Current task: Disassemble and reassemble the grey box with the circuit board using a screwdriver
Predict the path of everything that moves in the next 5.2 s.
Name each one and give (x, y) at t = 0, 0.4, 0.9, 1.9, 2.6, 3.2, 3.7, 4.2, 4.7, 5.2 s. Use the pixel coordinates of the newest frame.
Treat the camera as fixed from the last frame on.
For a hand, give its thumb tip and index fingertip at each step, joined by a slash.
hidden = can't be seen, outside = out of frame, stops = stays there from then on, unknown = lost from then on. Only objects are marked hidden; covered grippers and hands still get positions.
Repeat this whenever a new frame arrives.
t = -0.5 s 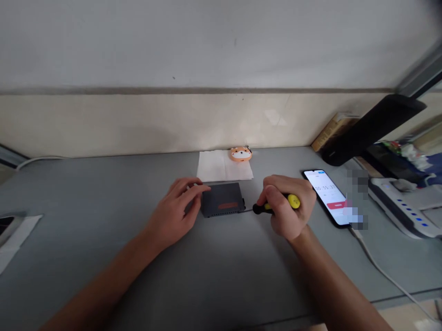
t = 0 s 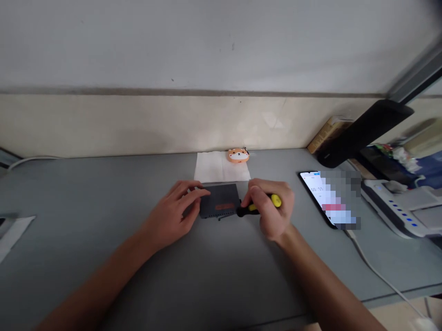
black and yellow screwdriver: (254, 208) (240, 215) (238, 212) (260, 183) (261, 181) (264, 185) (254, 201) (252, 205) (259, 198) (271, 183)
grey box lid with red lettering: (220, 200) (219, 199) (219, 198) (219, 199) (219, 199) (212, 215) stops
grey box base tray: (220, 206) (217, 207) (218, 207) (220, 206) (220, 206) (211, 222) (208, 221) (211, 226) (211, 221) (208, 223)
left hand: (196, 199)/(208, 195) (197, 208)/(210, 204) (196, 223)/(214, 216) (201, 190)/(196, 199) (203, 167)/(203, 170) (205, 195)/(223, 189) (201, 194)/(219, 195) (217, 205)/(223, 208) (226, 225)/(226, 224) (220, 191)/(219, 197)
right hand: (252, 187)/(248, 215) (240, 195)/(234, 221) (239, 192)/(232, 217) (275, 164)/(265, 176) (275, 166)/(269, 174) (277, 167)/(266, 181) (258, 177)/(253, 201) (257, 177)/(251, 203) (268, 170)/(263, 193) (283, 164)/(276, 176)

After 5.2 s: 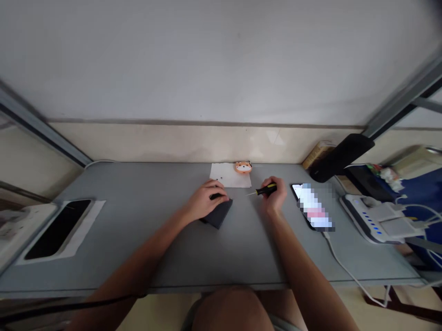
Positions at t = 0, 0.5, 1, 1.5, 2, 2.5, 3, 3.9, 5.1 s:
black and yellow screwdriver: (264, 190) (265, 188) (268, 187) (258, 203) (256, 201) (258, 197) (269, 194) (272, 194) (247, 194)
grey box lid with red lettering: (218, 211) (215, 208) (222, 209) (223, 208) (233, 203) (248, 202) (257, 199) stops
grey box base tray: (218, 216) (215, 213) (221, 214) (222, 213) (230, 208) (224, 206) (227, 206) (234, 211) (228, 203)
green circuit board: hidden hidden hidden hidden hidden (228, 202) (230, 202) (236, 212) (231, 224)
left hand: (227, 194)/(227, 198) (217, 179)/(217, 180) (225, 209)/(220, 200) (214, 220)/(220, 196) (227, 220)/(225, 195) (221, 219)/(225, 190) (224, 199)/(224, 191) (239, 219)/(242, 196) (220, 208)/(221, 203)
right hand: (273, 178)/(268, 186) (278, 177)/(273, 185) (281, 177)/(277, 183) (256, 188)/(257, 204) (260, 190)/(250, 204) (263, 185)/(255, 198) (275, 181)/(268, 193) (289, 181)/(277, 193) (256, 182)/(248, 194)

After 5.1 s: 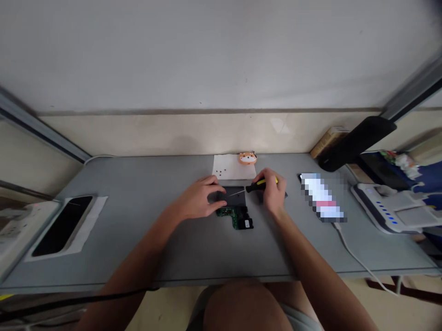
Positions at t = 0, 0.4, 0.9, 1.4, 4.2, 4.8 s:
black and yellow screwdriver: (254, 186) (255, 186) (279, 173) (276, 173) (270, 176) (268, 176)
left hand: (225, 201)/(226, 195) (228, 196)/(226, 199) (237, 170)/(237, 172) (212, 170)/(214, 170) unknown
right hand: (264, 173)/(255, 185) (266, 171)/(255, 183) (296, 164)/(283, 169) (294, 164)/(282, 168) (286, 164)/(274, 171) (284, 164)/(273, 171)

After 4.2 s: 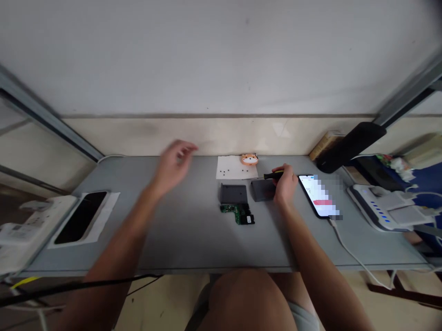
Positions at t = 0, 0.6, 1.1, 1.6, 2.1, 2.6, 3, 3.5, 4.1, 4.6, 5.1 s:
black and yellow screwdriver: (271, 176) (268, 175) (267, 176) (263, 174) (269, 172) (268, 172) (264, 171) (259, 173) stops
grey box lid with red lettering: (264, 189) (264, 189) (264, 189) (258, 191) (255, 189) (254, 187) stops
grey box base tray: (233, 193) (233, 193) (233, 193) (231, 193) (229, 190) stops
right hand: (285, 165)/(274, 170) (283, 165)/(273, 171) (281, 164)/(271, 172) (278, 165)/(268, 172) (284, 166)/(270, 170) (282, 169)/(269, 171) (280, 167)/(267, 170) (272, 166)/(261, 172) (268, 166)/(258, 173) (271, 165)/(259, 171) (275, 166)/(262, 173)

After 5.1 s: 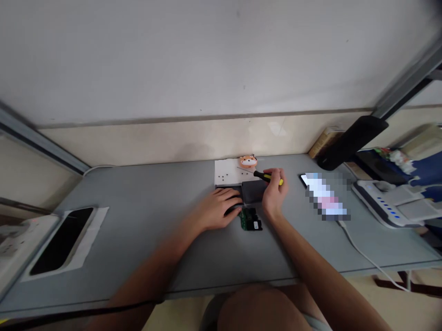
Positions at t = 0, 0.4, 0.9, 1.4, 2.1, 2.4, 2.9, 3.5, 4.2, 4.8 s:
left hand: (240, 208)/(242, 204) (219, 185)/(222, 190) (217, 190)/(219, 197) stops

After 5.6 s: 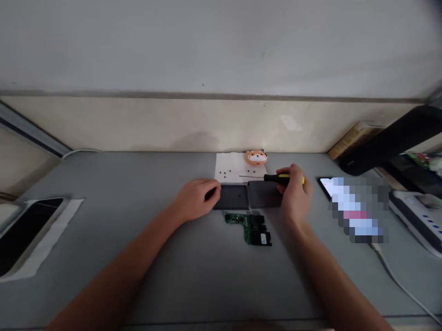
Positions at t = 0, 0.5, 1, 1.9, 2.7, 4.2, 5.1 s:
black and yellow screwdriver: (274, 177) (273, 179) (276, 178) (283, 179) (273, 239) (255, 199) (326, 173)
green circuit board: (251, 228) (251, 228) (251, 228) (251, 228) (248, 228) (234, 193) (240, 197)
left hand: (217, 189)/(219, 196) (217, 189)/(219, 197) (216, 190)/(218, 197) (217, 187)/(218, 195) (209, 186)/(212, 188) (211, 192)/(213, 194) (226, 189)/(229, 184)
right hand: (293, 164)/(277, 175) (293, 164)/(277, 175) (295, 161)/(278, 174) (315, 155)/(286, 176) (253, 247)/(254, 233) (242, 205)/(241, 196) (361, 145)/(317, 157)

